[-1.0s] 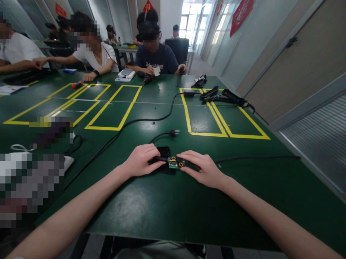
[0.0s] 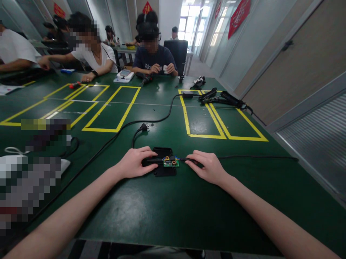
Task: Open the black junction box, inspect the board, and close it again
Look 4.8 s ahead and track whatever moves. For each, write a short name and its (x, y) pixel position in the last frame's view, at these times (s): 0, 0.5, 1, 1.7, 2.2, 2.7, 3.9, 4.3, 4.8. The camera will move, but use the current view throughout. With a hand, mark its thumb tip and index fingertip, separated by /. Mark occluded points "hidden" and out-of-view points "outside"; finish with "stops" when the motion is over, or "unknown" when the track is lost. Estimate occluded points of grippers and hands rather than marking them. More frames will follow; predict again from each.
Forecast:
black junction box lid: (163, 152) (166, 151) (168, 150) (169, 150) (168, 150) (167, 150) (170, 150) stops
black junction box base: (165, 171) (168, 172) (169, 172) (170, 175) (170, 174) (170, 175) (172, 172) stops
left hand: (156, 165)/(158, 157) (159, 170)/(162, 153) (159, 175)/(162, 150) (161, 179)/(164, 151) (162, 168)/(163, 154) (161, 167)/(162, 155) (162, 159)/(164, 154) (161, 158)/(162, 151) (162, 167)/(162, 150)
right hand: (186, 161)/(184, 162) (185, 159)/(184, 164) (185, 155)/(188, 166) (184, 153)/(186, 165) (184, 155)/(184, 162) (176, 174)/(174, 150) (179, 167)/(176, 152) stops

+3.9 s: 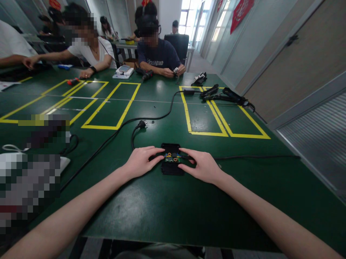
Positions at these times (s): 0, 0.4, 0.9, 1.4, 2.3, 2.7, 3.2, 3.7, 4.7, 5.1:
green circuit board with black power cord: (172, 158) (172, 156) (172, 156) (172, 156) (172, 162) (172, 165) (171, 156) stops
black junction box base: (172, 170) (173, 169) (173, 169) (173, 165) (172, 166) (172, 166) (172, 158) stops
left hand: (163, 156)/(165, 151) (162, 156)/(162, 148) (163, 164)/(162, 147) (163, 161)/(162, 147) (154, 160)/(152, 162) (155, 164)/(153, 165) (158, 157)/(160, 156) (160, 158)/(162, 156) (159, 156)/(162, 159) (163, 163)/(162, 145)
right hand: (180, 164)/(177, 150) (181, 166)/(178, 148) (181, 165)/(178, 149) (181, 161)/(178, 149) (191, 160)/(190, 161) (189, 163)/(188, 164) (189, 157)/(178, 154) (189, 157)/(180, 156) (182, 162)/(179, 161) (181, 160)/(176, 144)

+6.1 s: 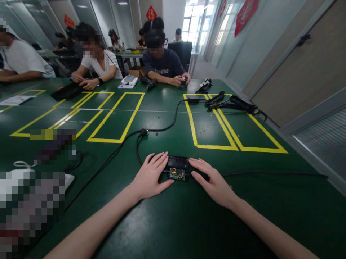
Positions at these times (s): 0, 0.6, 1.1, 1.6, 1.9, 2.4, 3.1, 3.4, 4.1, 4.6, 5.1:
black junction box lid: (178, 162) (178, 162) (178, 162) (178, 172) (177, 173) (177, 172) (180, 174) (180, 183) (191, 187) (191, 184) (187, 180)
black junction box base: (177, 176) (177, 176) (177, 176) (177, 176) (177, 178) (177, 177) (180, 179) (180, 188) (191, 192) (192, 189) (188, 185)
left hand: (172, 181)/(172, 158) (167, 179)/(172, 159) (167, 179)/(172, 159) (167, 179)/(171, 171) (168, 178)/(168, 175) (169, 177)/(170, 167) (185, 163)/(180, 169) (185, 169)/(178, 176) (186, 171)/(178, 177) (188, 174)/(179, 177) (196, 194)/(178, 179)
right hand: (191, 172)/(185, 162) (192, 171)/(185, 162) (192, 171)/(185, 162) (195, 175)/(188, 172) (192, 182)/(184, 180) (190, 182)/(181, 179) (197, 169)/(188, 167) (193, 175)/(187, 173) (184, 190)/(184, 183) (182, 190)/(189, 187) (186, 187)/(188, 182)

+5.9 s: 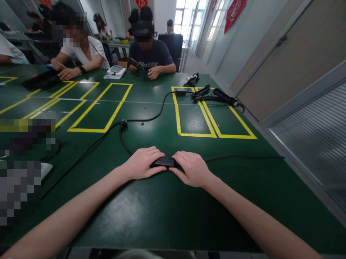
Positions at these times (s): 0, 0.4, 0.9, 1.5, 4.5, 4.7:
black junction box lid: (165, 161) (168, 159) (172, 159) (170, 162) hidden (232, 132)
black junction box base: (165, 165) (168, 163) (172, 166) (171, 166) hidden (231, 137)
left hand: (167, 167)/(163, 161) (165, 167)/(164, 157) (167, 167)/(166, 154) (167, 166)/(167, 157) (178, 183)/(179, 178) (178, 182)/(178, 178)
right hand: (169, 167)/(172, 164) (172, 161)/(176, 163) (178, 154)/(176, 158) (171, 168)/(168, 160) unknown

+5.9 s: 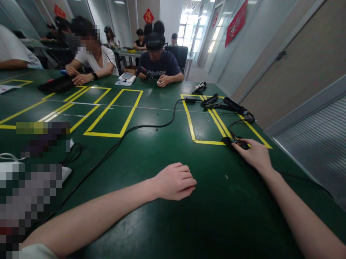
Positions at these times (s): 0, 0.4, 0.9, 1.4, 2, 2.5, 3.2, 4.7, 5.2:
green circuit board with black power cord: hidden (200, 167) (199, 169) (198, 168) (190, 165) (189, 167) (182, 166) (182, 179) (181, 178)
black junction box lid: (206, 160) (187, 170) (183, 167) (182, 164) (178, 162) (180, 155) stops
black junction box base: (208, 172) (190, 185) (188, 183) (184, 181) stops
left hand: (195, 188)/(193, 186) (191, 177)/(193, 163) (188, 175)/(189, 155) (182, 177)/(190, 153) (181, 179)/(189, 153) (179, 170)/(185, 156) (169, 167)/(163, 165) (167, 185)/(155, 183) (169, 181)/(161, 179)

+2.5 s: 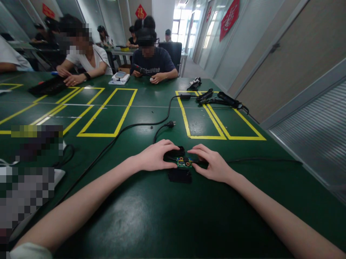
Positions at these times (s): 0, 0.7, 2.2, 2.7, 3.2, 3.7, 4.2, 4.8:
green circuit board with black power cord: (184, 163) (178, 162) (177, 175) stops
black junction box lid: (175, 152) (175, 151) (175, 151) (175, 151) (175, 151) (175, 151) (172, 161) (177, 164)
left hand: (175, 167)/(180, 152) (165, 164)/(159, 162) (162, 182)/(151, 180) (165, 177)/(157, 176) (166, 175)/(160, 173) (167, 174)/(165, 152) (167, 174)/(177, 149) (168, 169)/(177, 163)
right hand: (194, 163)/(187, 155) (191, 167)/(189, 159) (192, 167)/(202, 175) (192, 166)/(203, 176) (190, 167)/(189, 166) (186, 170)/(181, 149) (185, 171)/(177, 162) (187, 170)/(184, 162)

